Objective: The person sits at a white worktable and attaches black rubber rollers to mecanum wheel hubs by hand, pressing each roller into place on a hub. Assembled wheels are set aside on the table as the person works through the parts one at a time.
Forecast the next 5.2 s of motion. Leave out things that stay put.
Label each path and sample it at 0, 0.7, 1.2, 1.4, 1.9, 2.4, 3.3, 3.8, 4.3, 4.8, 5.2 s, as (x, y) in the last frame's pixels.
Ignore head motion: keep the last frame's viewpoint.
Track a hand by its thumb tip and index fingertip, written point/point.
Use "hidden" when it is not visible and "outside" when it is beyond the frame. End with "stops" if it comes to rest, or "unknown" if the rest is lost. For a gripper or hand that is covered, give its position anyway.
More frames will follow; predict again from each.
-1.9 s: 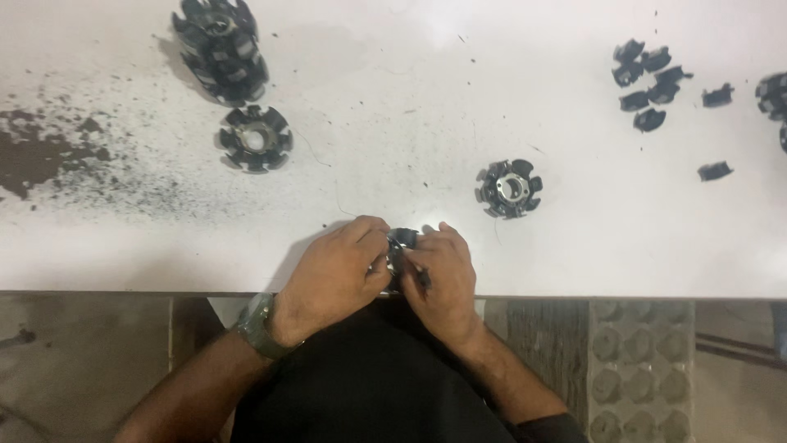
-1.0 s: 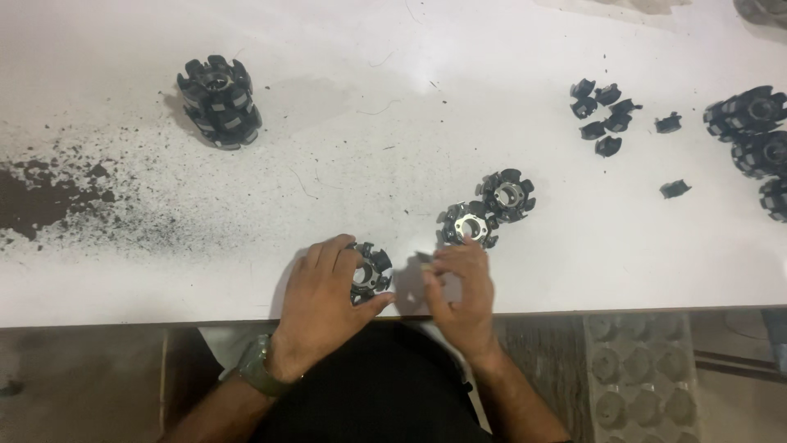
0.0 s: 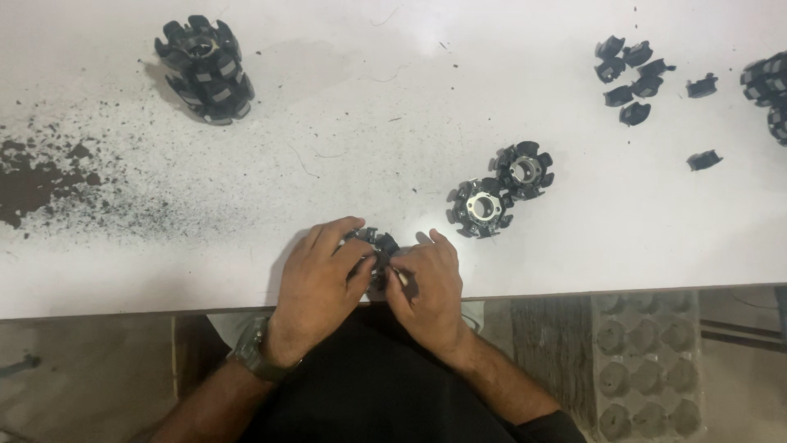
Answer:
black lobed hub with metal center: (369, 258) (366, 256) (368, 254) (361, 257) (349, 263) (358, 258) (349, 262) (342, 264) (358, 262) (370, 265) (368, 263)
small pale-handled blade tool: (400, 276) (394, 270) (397, 271) (392, 273) (392, 281) (395, 275) (384, 274) (384, 278) (397, 265) (395, 272) (390, 273)
left hand: (369, 263)/(366, 247) (371, 265)/(366, 256) (367, 257)/(362, 251) (364, 259)/(359, 252) (355, 260)/(346, 249) (363, 258)/(359, 249) (355, 256)/(351, 251) (338, 253)/(328, 245) (351, 257)/(348, 244) stops
right hand: (390, 272)/(395, 261) (385, 267)/(389, 258) (389, 274)/(392, 260) (382, 273)/(383, 262) (384, 274)/(386, 266) (384, 271)/(390, 262) (376, 270)/(378, 263) (376, 270)/(376, 264) (388, 261)/(392, 254) (385, 273)/(387, 260) (380, 270)/(384, 261)

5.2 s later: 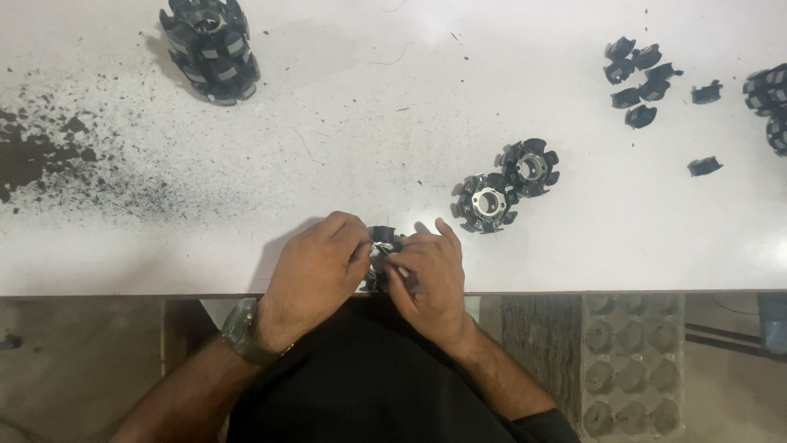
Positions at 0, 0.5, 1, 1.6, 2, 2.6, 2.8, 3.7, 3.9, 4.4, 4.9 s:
black lobed hub with metal center: (529, 167) (529, 167) (529, 167) (529, 167) (570, 132) stops
black lobed hub with metal center: (486, 203) (486, 203) (486, 203) (486, 203) (539, 171) stops
black lobed hub with metal center: (379, 257) (381, 255) (378, 254) (454, 239) (501, 211) (505, 203) stops
black lobed hub with metal center: (203, 21) (203, 21) (203, 21) (209, 22) (229, 80) (374, 246) (378, 241) (381, 243) (381, 241) (380, 241) (375, 246)
black lobed hub with metal center: (214, 58) (214, 58) (214, 58) (214, 58) (239, 95) (237, 87) stops
black lobed hub with metal center: (224, 86) (224, 86) (224, 86) (224, 86) (242, 112) stops
small pale-handled blade tool: (400, 268) (401, 264) (399, 265) (480, 238) (519, 213) (466, 252) (428, 262) (409, 257) (412, 256) (402, 256) (410, 251)
left hand: (366, 248)/(363, 239) (366, 250)/(363, 239) (365, 255)/(364, 234) (249, 60)/outside (231, 134)/(208, 3) (391, 280)/(388, 198) (388, 259)/(390, 226) (384, 244)/(378, 238) (380, 243)/(375, 237) (375, 241)/(377, 228) (368, 235)/(371, 216)
right hand: (390, 265)/(395, 257) (389, 264)/(395, 255) (388, 262)/(390, 252) (469, 233)/(476, 226) (507, 208)/(518, 202) (463, 258)/(474, 252) (424, 265)/(432, 256) (400, 256)/(404, 242) (402, 255)/(408, 242) (395, 251)/(397, 242) (403, 246)/(409, 238)

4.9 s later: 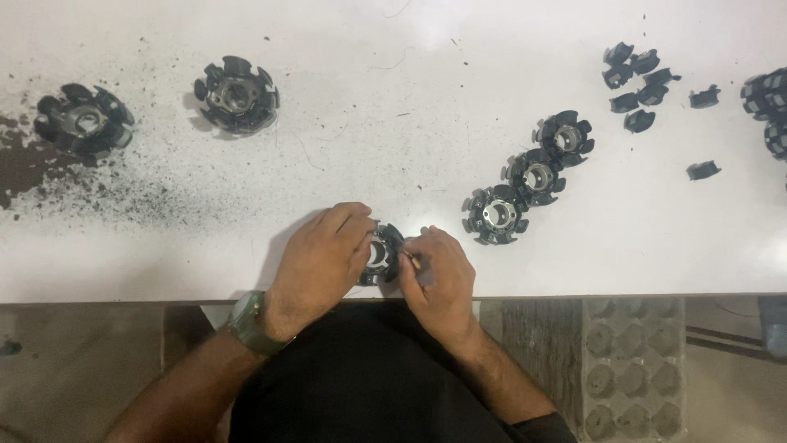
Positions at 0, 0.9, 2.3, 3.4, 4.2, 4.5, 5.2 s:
black lobed hub with metal center: (375, 252) (383, 257) (418, 257) (478, 221) stops
black lobed hub with metal center: (236, 94) (236, 94) (236, 94) (374, 255) stops
small pale-handled blade tool: (411, 258) (418, 257) (443, 266) (409, 273) stops
left hand: (368, 242)/(371, 223) (375, 256)/(381, 241) (331, 196)/(304, 142) (377, 267)/(369, 251) (372, 261)/(366, 250) (376, 274)/(372, 259) (377, 262)/(368, 254)
right hand: (403, 253)/(409, 245) (407, 256)/(413, 245) (427, 256)/(434, 250) (404, 276)/(411, 264) (394, 274)/(396, 262) (393, 274)/(395, 262) (399, 275)/(403, 265)

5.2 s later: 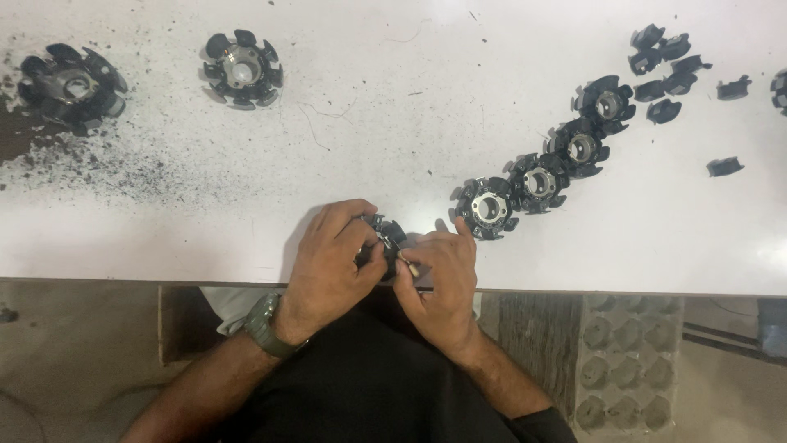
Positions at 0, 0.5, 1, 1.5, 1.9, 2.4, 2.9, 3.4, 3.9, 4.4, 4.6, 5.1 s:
black lobed hub with metal center: (379, 246) (377, 247) (381, 248) (380, 250) (375, 248) (372, 252) (375, 254) (378, 259) stops
left hand: (380, 248)/(371, 240) (382, 248)/(375, 237) (385, 247)/(377, 242) (375, 248)/(367, 251) (375, 248)/(369, 244) (372, 250)/(367, 246) (384, 268)/(369, 242) (379, 261)/(373, 246) (368, 248)/(368, 236) (369, 251)/(371, 235) (361, 250)/(362, 237) (362, 264)/(365, 253)

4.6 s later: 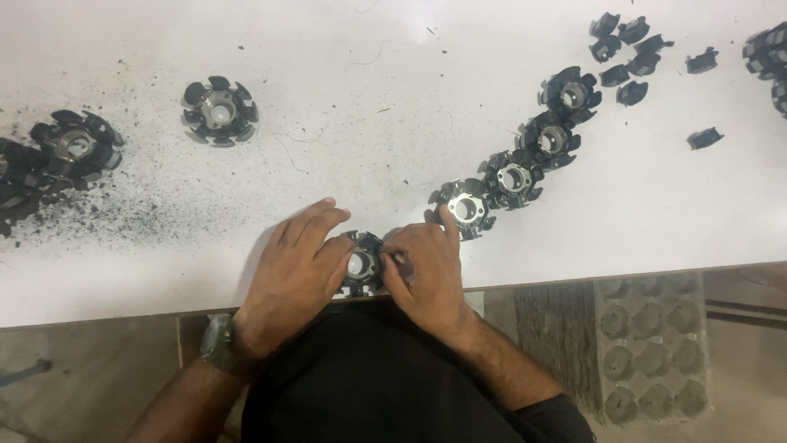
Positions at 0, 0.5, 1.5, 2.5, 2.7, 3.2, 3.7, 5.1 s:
black lobed hub with metal center: (571, 94) (571, 94) (571, 94) (571, 94) (573, 80) (578, 67) stops
black lobed hub with metal center: (550, 140) (550, 140) (550, 140) (550, 140) (559, 128) (591, 118) stops
black lobed hub with metal center: (513, 178) (513, 178) (513, 178) (513, 178) (528, 170) (572, 165) stops
black lobed hub with metal center: (464, 208) (464, 208) (464, 208) (464, 208) (477, 191) (520, 175) stops
black lobed hub with metal center: (355, 263) (358, 264) (355, 262) (413, 242) (427, 234) (466, 203) stops
black lobed hub with metal center: (219, 111) (219, 111) (219, 111) (212, 107) (271, 141) (332, 250) (335, 247) (338, 247)
small pale-handled blade tool: (398, 258) (397, 253) (384, 265) (444, 243) (458, 231) (484, 215) (373, 260) (371, 259)
left hand: (348, 256)/(347, 243) (349, 268)/(351, 258) (340, 260)/(336, 254) (246, 97)/(165, 75) (303, 166)/(253, 91) (345, 281)/(352, 230) (337, 251)/(331, 234) (339, 245)/(332, 239)
right hand: (386, 257)/(388, 249) (386, 255)/(387, 242) (374, 265)/(375, 255) (432, 237)/(435, 231) (444, 230)/(449, 222) (473, 212)/(484, 205) (366, 263)/(367, 249) (363, 258)/(361, 248)

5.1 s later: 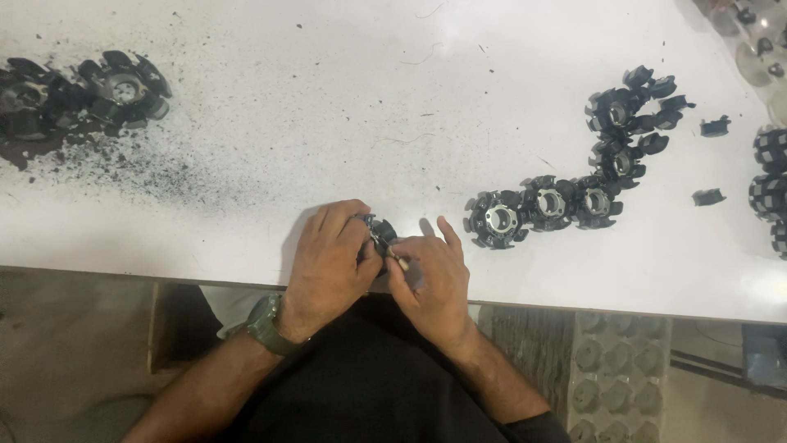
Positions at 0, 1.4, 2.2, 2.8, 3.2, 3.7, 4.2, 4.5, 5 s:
black lobed hub with metal center: (595, 202) (595, 202) (595, 202) (595, 202) (595, 202) (595, 202) (595, 202) (617, 217) (636, 221)
black lobed hub with metal center: (548, 203) (548, 203) (548, 203) (548, 203) (548, 203) (548, 203) (548, 203) (578, 185) (592, 185)
black lobed hub with metal center: (498, 219) (498, 219) (498, 219) (498, 219) (498, 219) (498, 219) (498, 219) (529, 192) (539, 190)
black lobed hub with metal center: (371, 245) (365, 252) (374, 257) (373, 256) (373, 257) (411, 254) (457, 244) (489, 233) (507, 235)
black lobed hub with metal center: (123, 89) (123, 89) (123, 89) (123, 89) (123, 89) (123, 89) (147, 90) (235, 185) (362, 264)
black lobed hub with metal center: (27, 96) (27, 96) (27, 96) (27, 96) (27, 96) (27, 96) (58, 91) (163, 152) (166, 164)
black lobed hub with metal center: hidden hidden hidden hidden hidden outside outside (133, 75) (189, 86)
small pale-handled blade tool: (401, 262) (407, 259) (400, 267) (398, 265) (396, 267) (436, 258) (483, 246) (517, 235) (513, 247)
left hand: (370, 243)/(366, 236) (365, 242)/(368, 226) (363, 247)/(363, 234) (361, 247)/(359, 235) (353, 254)/(354, 244) (322, 236)/(322, 216) (141, 91)/(59, 54) (248, 161)/(154, 67) (347, 299)/(382, 221)
right hand: (392, 259)/(395, 250) (396, 256)/(400, 249) (391, 264)/(395, 257) (387, 262)/(391, 254) (386, 263)/(389, 254) (422, 248)/(429, 243) (471, 238)/(482, 233) (503, 230)/(515, 224) (504, 250)/(517, 248)

